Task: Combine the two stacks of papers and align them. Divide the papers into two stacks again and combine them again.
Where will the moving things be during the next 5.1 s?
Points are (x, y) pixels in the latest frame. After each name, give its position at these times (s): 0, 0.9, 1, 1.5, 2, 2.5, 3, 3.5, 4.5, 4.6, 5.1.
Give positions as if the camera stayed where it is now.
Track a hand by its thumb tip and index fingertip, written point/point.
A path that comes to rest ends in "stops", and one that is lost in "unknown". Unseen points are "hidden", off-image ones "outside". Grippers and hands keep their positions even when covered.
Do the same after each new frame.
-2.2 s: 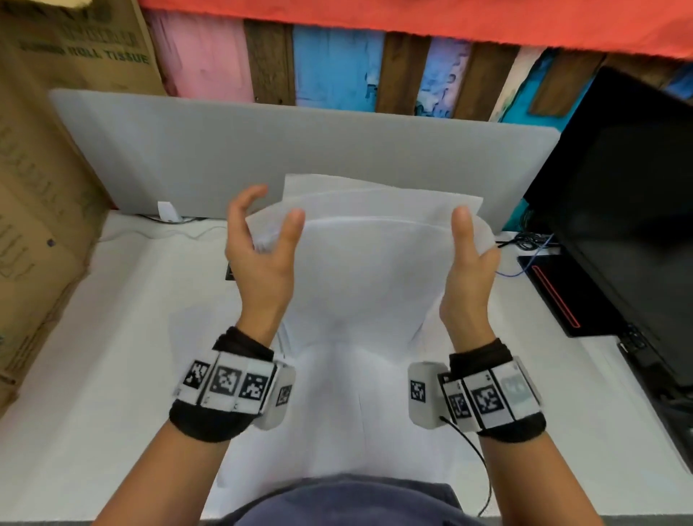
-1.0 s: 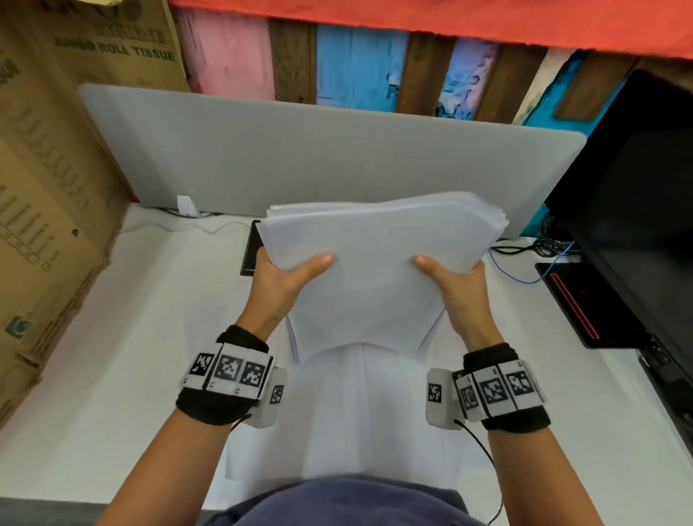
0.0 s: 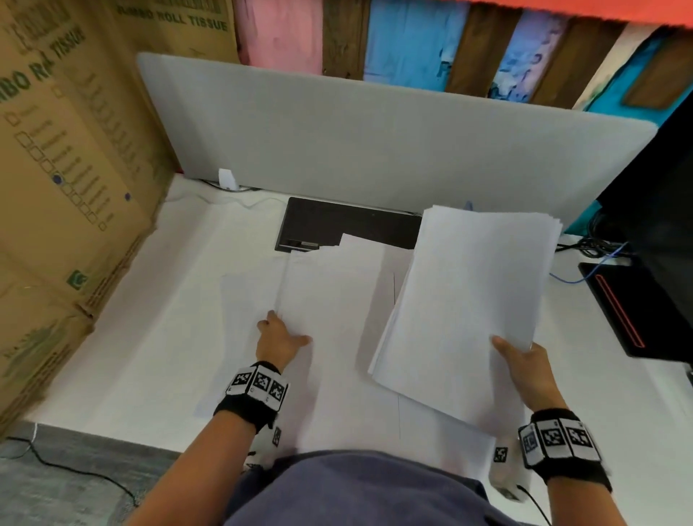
thick stack of white paper: (468, 314) (465, 307) (467, 307) (472, 300) (472, 303) (467, 299) (450, 308) (416, 264) (409, 250) (413, 256) (408, 262)
bunch of loose white sheets: (336, 320) (338, 283) (338, 272) (339, 318) (346, 303) (328, 242) (305, 152) (400, 246) hidden hidden hidden
left hand: (311, 337)/(273, 314) (282, 293)/(285, 284) (276, 287)/(279, 280) (308, 319)/(305, 315) (290, 288)/(292, 291) (262, 257)/(270, 262) (235, 213)/(246, 215) (342, 269)/(341, 256) (373, 235)/(350, 203) (362, 190)/(347, 169) (370, 194)/(335, 163)
right hand: (494, 337)/(499, 338) (496, 330)/(499, 330) (498, 328)/(502, 329) (504, 321)/(510, 325) (509, 326)/(515, 328) (502, 321)/(509, 323) (490, 319)/(499, 321) (482, 283)/(475, 273) (455, 235)/(473, 213) (495, 185)/(504, 180) (470, 211)/(486, 195)

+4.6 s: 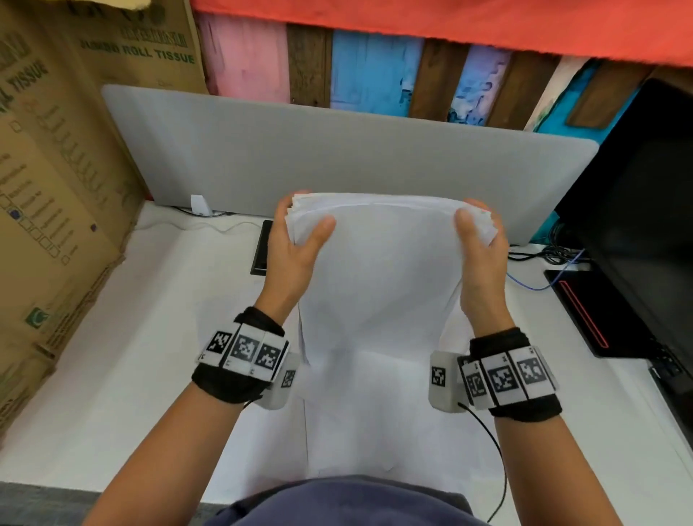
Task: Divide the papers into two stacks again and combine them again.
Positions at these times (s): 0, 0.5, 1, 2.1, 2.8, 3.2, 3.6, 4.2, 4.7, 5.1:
thick stack of white paper: (382, 277) (379, 282) (379, 280) (319, 338) (315, 335) (312, 335) (317, 338) (331, 379) (325, 349) (335, 333)
bunch of loose white sheets: hidden hidden hidden (428, 327) (421, 321) (462, 295) (453, 272) (441, 287) (440, 264) (351, 323)
left hand: (329, 216)/(315, 195) (338, 218)/(303, 190) (341, 291)/(330, 265) (287, 361)/(285, 350) (283, 356)/(282, 346) (282, 357)/(282, 350) (296, 338)/(296, 330) (279, 356)/(284, 354) (288, 347)/(283, 348) (260, 292)/(302, 298)
right hand: (454, 206)/(462, 200) (433, 230)/(448, 214) (407, 286)/(417, 270) (461, 358)/(498, 365) (432, 344)/(458, 346) (495, 328)/(509, 323) (476, 314)/(489, 308) (477, 321)/(486, 317) (463, 308)/(472, 302) (391, 334)/(395, 306)

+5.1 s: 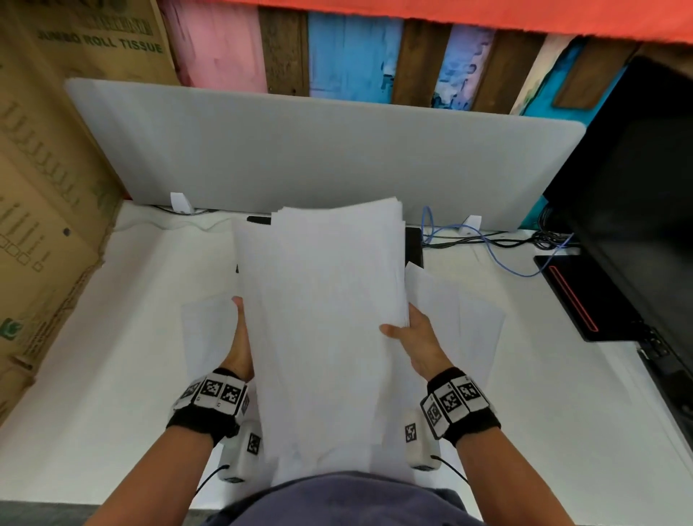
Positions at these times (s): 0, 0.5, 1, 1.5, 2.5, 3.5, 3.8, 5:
thick stack of white paper: (323, 331) (348, 268) (352, 295) (351, 308) (389, 276) (418, 299) (429, 298) (390, 284)
bunch of loose white sheets: hidden hidden hidden hidden (298, 356) (316, 356) (315, 340) (355, 272)
left hand: (242, 293)/(287, 297) (307, 299)/(298, 276) (282, 238)/(276, 227) (291, 253)/(272, 226) (289, 331)/(273, 317) (304, 357)/(289, 343) (288, 342)/(272, 330) (308, 288)/(303, 273)
right hand: (379, 328)/(384, 300) (393, 298)/(403, 274) (444, 215)/(428, 237) (420, 275)/(416, 242) (425, 300)/(427, 294) (444, 319)/(448, 314) (457, 321)/(460, 317) (447, 297)/(448, 286)

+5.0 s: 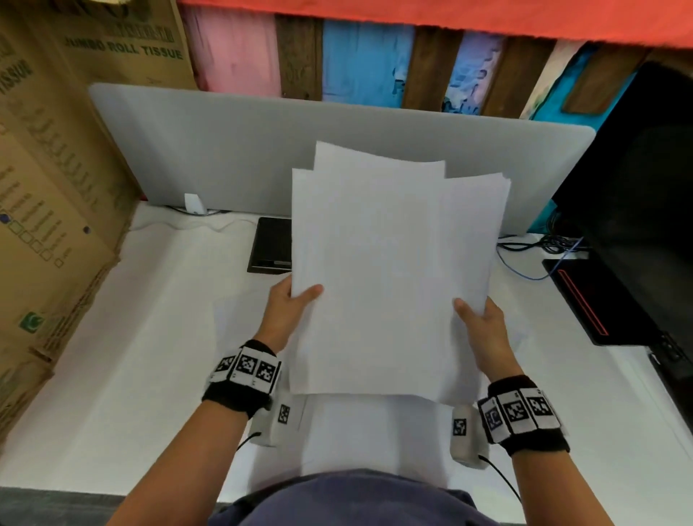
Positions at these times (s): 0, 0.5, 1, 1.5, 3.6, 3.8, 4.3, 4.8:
thick stack of white paper: (401, 284) (375, 239) (371, 284) (349, 272) hidden (327, 299) (379, 253) (384, 237)
bunch of loose white sheets: hidden hidden hidden (475, 350) (377, 289) (376, 279) (407, 248) hidden
left hand: (320, 287)/(315, 272) (333, 287)/(304, 253) (292, 197)/(283, 192) (318, 319)/(314, 306) unknown
right hand: (457, 298)/(458, 287) (413, 276)/(426, 254) (455, 203)/(447, 201) (391, 301)/(393, 287) (410, 317)/(415, 312) (406, 310)/(418, 303) (415, 300)/(429, 293) (417, 261)/(422, 248)

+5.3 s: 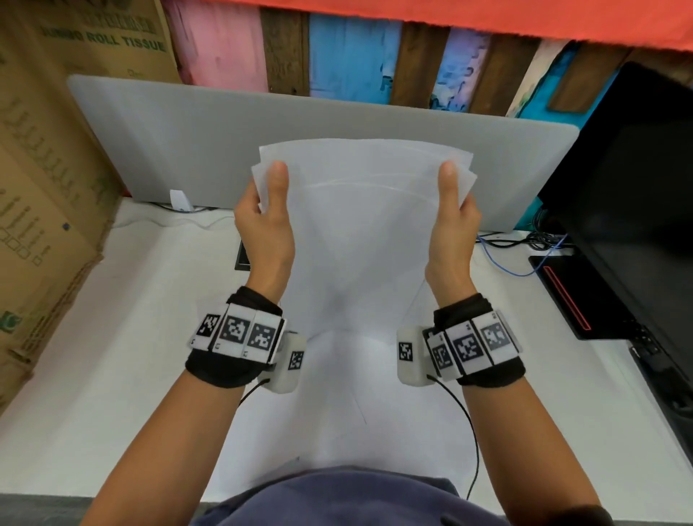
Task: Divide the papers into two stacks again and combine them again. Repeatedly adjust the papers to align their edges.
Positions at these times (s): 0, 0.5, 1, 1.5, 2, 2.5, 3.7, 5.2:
thick stack of white paper: (363, 239) (361, 257) (351, 265) (350, 264) (348, 264) (345, 260) (349, 252) (312, 324)
bunch of loose white sheets: hidden hidden hidden hidden hidden hidden (465, 338) (528, 248)
left hand: (275, 168)/(286, 158) (286, 165)/(289, 169) (310, 246)/(289, 224) (309, 239)/(292, 222) (291, 196)/(279, 180) (276, 178)/(273, 175) (306, 294)/(299, 273) (277, 348)/(275, 337)
right hand: (441, 167)/(437, 164) (435, 181)/(432, 179) (382, 265)/(395, 245) (385, 270)/(393, 254) (405, 221)/(408, 198) (432, 181)/(419, 178) (391, 277)/(393, 265) (578, 289)/(574, 284)

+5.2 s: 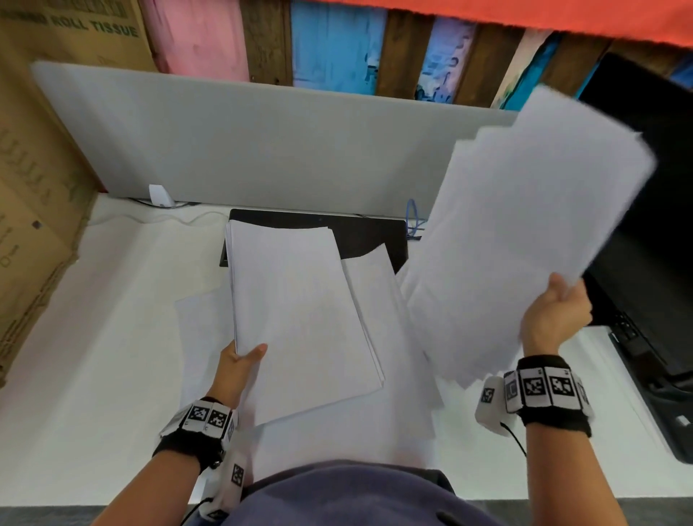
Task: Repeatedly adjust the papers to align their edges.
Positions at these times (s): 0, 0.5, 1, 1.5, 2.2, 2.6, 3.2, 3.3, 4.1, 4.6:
thick stack of white paper: (301, 320) (299, 270) (342, 236) (358, 255) (357, 259) (355, 261) (360, 249) (354, 270) (362, 267) (359, 275)
bunch of loose white sheets: (514, 239) (388, 281) (396, 213) hidden hidden hidden hidden hidden hidden hidden
left hand: (266, 345)/(263, 334) (282, 309)/(293, 301) (288, 263)/(288, 241) (308, 214)/(294, 194) (287, 166)/(278, 163) (315, 258)/(301, 238) (311, 254)/(293, 232) (307, 257)/(292, 241) (283, 173)/(296, 182) (290, 180)/(289, 179)
right hand: (563, 278)/(559, 273) (440, 281)/(442, 279) (404, 267)/(418, 261) (397, 216)/(418, 198) (445, 173)/(436, 172) (379, 269)/(394, 246) (398, 243)/(407, 234) (395, 256)/(405, 245) (451, 190)/(445, 220) (449, 185)/(424, 207)

